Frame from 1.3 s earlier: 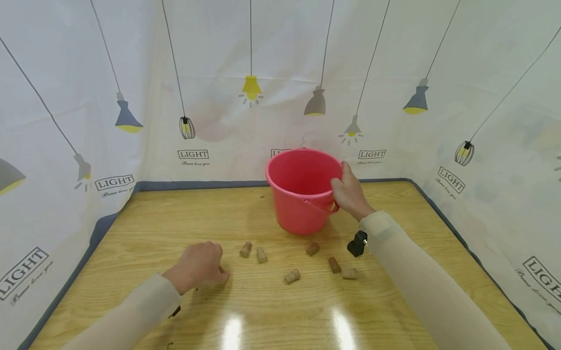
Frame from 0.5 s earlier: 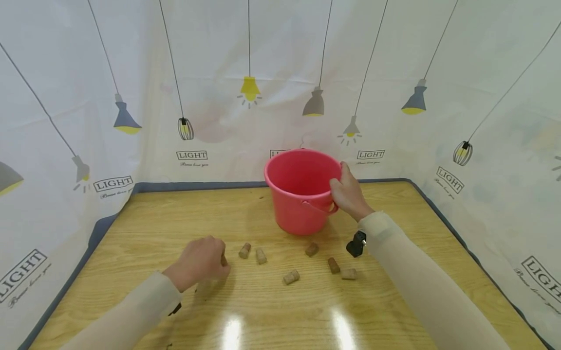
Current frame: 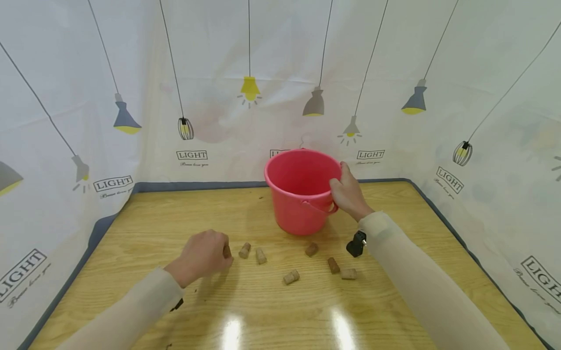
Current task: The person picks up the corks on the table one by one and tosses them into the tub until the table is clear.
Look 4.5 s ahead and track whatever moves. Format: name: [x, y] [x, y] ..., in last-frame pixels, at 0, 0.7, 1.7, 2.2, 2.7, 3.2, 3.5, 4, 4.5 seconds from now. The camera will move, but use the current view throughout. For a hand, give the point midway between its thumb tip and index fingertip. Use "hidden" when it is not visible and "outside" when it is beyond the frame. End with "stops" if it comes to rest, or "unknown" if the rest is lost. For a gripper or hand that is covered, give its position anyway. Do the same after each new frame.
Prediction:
brown cork: [227, 251] [233, 239] [246, 219] [252, 210] [258, 201] [264, 192] [270, 187] [282, 179] [288, 176]
left hand: [232, 254] [239, 244] [252, 224] [258, 215] [264, 206] [269, 197] [274, 192] [285, 184] [291, 182]

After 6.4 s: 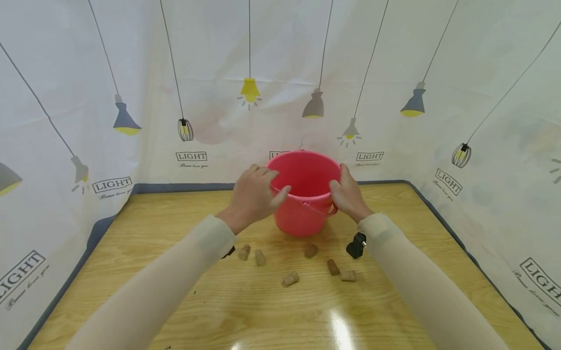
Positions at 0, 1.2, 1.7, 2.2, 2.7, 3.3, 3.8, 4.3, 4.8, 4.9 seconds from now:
tan cork with darker end: [244, 252] [244, 252] [244, 252] [244, 252] [244, 252] hidden hidden hidden [247, 242] [247, 239]
left hand: [285, 183] [266, 202] [261, 211] [252, 222] [247, 237] [247, 244] stops

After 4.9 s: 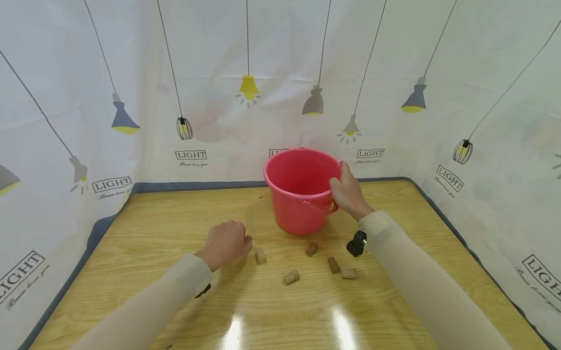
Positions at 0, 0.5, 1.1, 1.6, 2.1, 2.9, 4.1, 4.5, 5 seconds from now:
tan cork with darker end: [246, 238] [247, 231] [249, 218] [252, 205] [258, 194] [272, 180] [295, 173] [297, 173] hidden
left hand: [246, 240] [246, 233] [251, 222] [257, 209] [263, 195] [278, 182] [296, 178] stops

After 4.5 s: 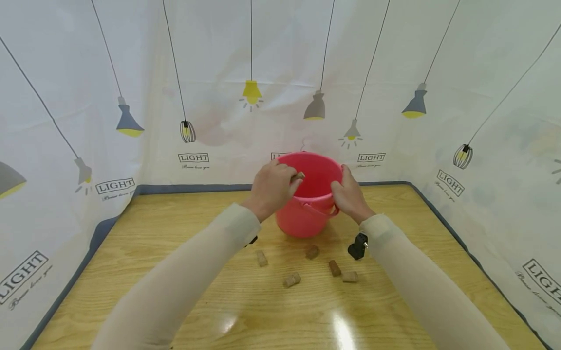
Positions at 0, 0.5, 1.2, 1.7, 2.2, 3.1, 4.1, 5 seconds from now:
left hand: [299, 182] [299, 184] [295, 184] [289, 184] [279, 190] [270, 204] [262, 225] [260, 240]

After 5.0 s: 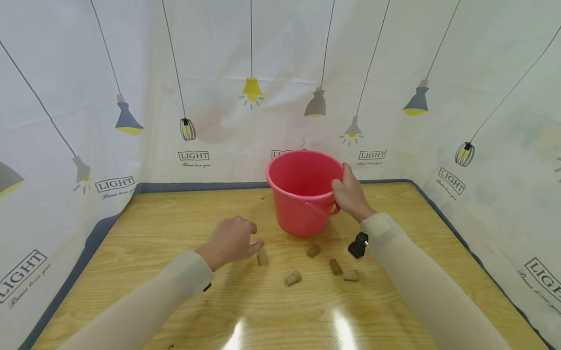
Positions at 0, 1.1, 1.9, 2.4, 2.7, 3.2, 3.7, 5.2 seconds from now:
pale beige cork: [262, 257] [262, 257] [262, 254] [261, 251] [262, 246] [264, 236] [266, 228] [276, 194]
left hand: [261, 237] [261, 253] [259, 254] [261, 252] [265, 248] [267, 239] [268, 232] [280, 197]

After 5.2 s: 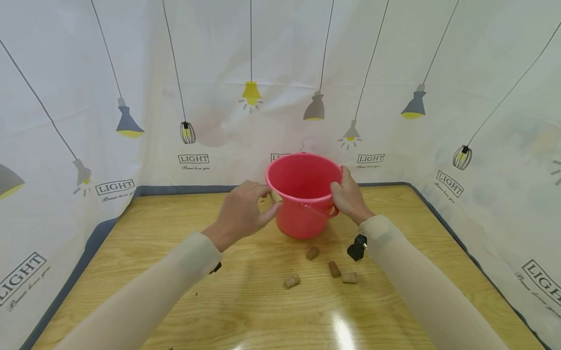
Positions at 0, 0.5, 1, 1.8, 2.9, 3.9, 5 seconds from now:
pale beige cork: [275, 196] [281, 190] [288, 184] [295, 180] hidden hidden hidden
left hand: [279, 199] [282, 194] [289, 190] [295, 186] [298, 183] [286, 187] [281, 205]

